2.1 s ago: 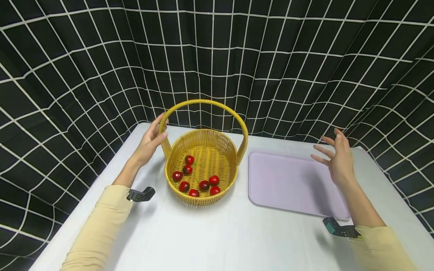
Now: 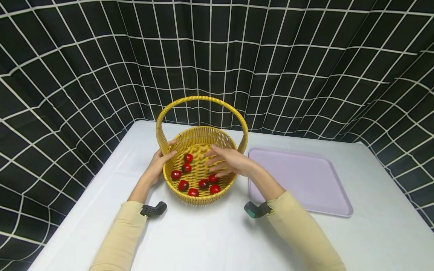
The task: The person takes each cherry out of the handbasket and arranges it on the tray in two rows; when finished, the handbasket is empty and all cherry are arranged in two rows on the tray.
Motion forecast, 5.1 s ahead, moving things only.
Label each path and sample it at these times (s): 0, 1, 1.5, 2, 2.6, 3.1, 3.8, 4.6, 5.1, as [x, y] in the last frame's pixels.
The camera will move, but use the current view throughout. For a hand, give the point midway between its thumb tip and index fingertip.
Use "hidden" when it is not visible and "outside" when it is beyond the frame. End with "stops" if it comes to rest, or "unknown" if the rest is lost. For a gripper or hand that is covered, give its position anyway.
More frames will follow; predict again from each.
red cherry: [214, 179] [214, 179] [210, 182] [206, 184] [205, 185] [204, 186] [203, 173] [208, 168] [220, 171]
right hand: [212, 151] [209, 164] [207, 167] [203, 173] [206, 179] [205, 186] [204, 175] [211, 168] [222, 170]

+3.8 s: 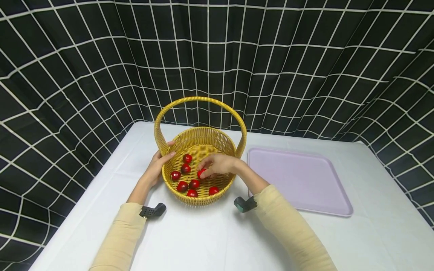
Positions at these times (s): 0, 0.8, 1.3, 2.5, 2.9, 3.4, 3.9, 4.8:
red cherry: [202, 173] [207, 168] [218, 171] [265, 165] stops
right hand: [203, 175] [210, 168] [221, 170] [269, 165] [269, 161] [267, 159] [268, 158] [279, 148]

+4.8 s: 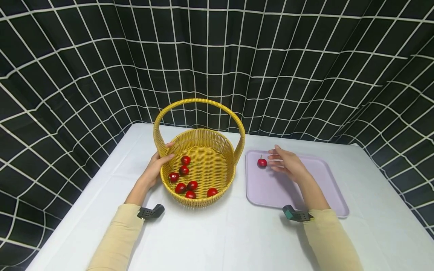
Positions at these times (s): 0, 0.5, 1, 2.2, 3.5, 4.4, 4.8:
red cherry: [212, 193] [212, 193] [212, 193] [212, 193] [210, 194] [205, 178] [211, 175]
right hand: [277, 150] [267, 156] [244, 164] [206, 181] [209, 196] [207, 179] [213, 176]

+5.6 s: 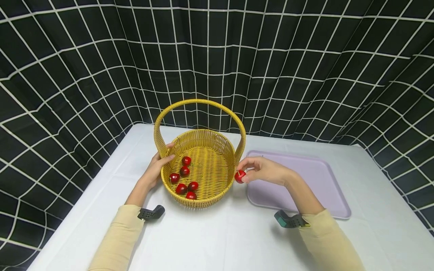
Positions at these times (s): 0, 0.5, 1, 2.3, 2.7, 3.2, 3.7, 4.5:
red cherry: [240, 177] [264, 178] [276, 171] [278, 166] stops
right hand: [244, 177] [268, 179] [279, 169] [283, 163] [283, 163] [284, 163] [290, 158] [285, 158]

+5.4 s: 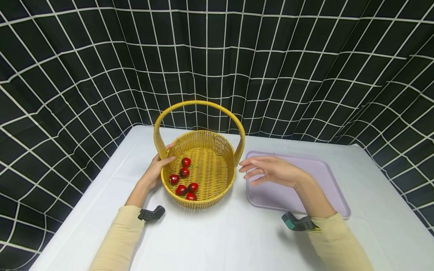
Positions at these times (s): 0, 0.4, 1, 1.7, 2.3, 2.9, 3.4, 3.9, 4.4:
red cherry: [191, 196] [191, 196] [191, 196] [191, 196] [191, 197] [191, 194] [193, 192] [201, 179] [214, 174]
right hand: [250, 165] [231, 165] [204, 178] [194, 189] [192, 197] [193, 195] [195, 195] [202, 179] [216, 172]

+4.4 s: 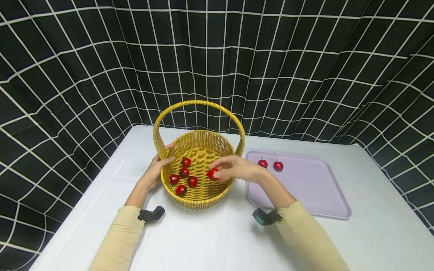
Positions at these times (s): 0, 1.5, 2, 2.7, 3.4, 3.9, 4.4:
red cherry: [214, 174] [273, 175] [288, 169] [291, 169] stops
right hand: [216, 172] [278, 174] [293, 168] [296, 167] [300, 164] stops

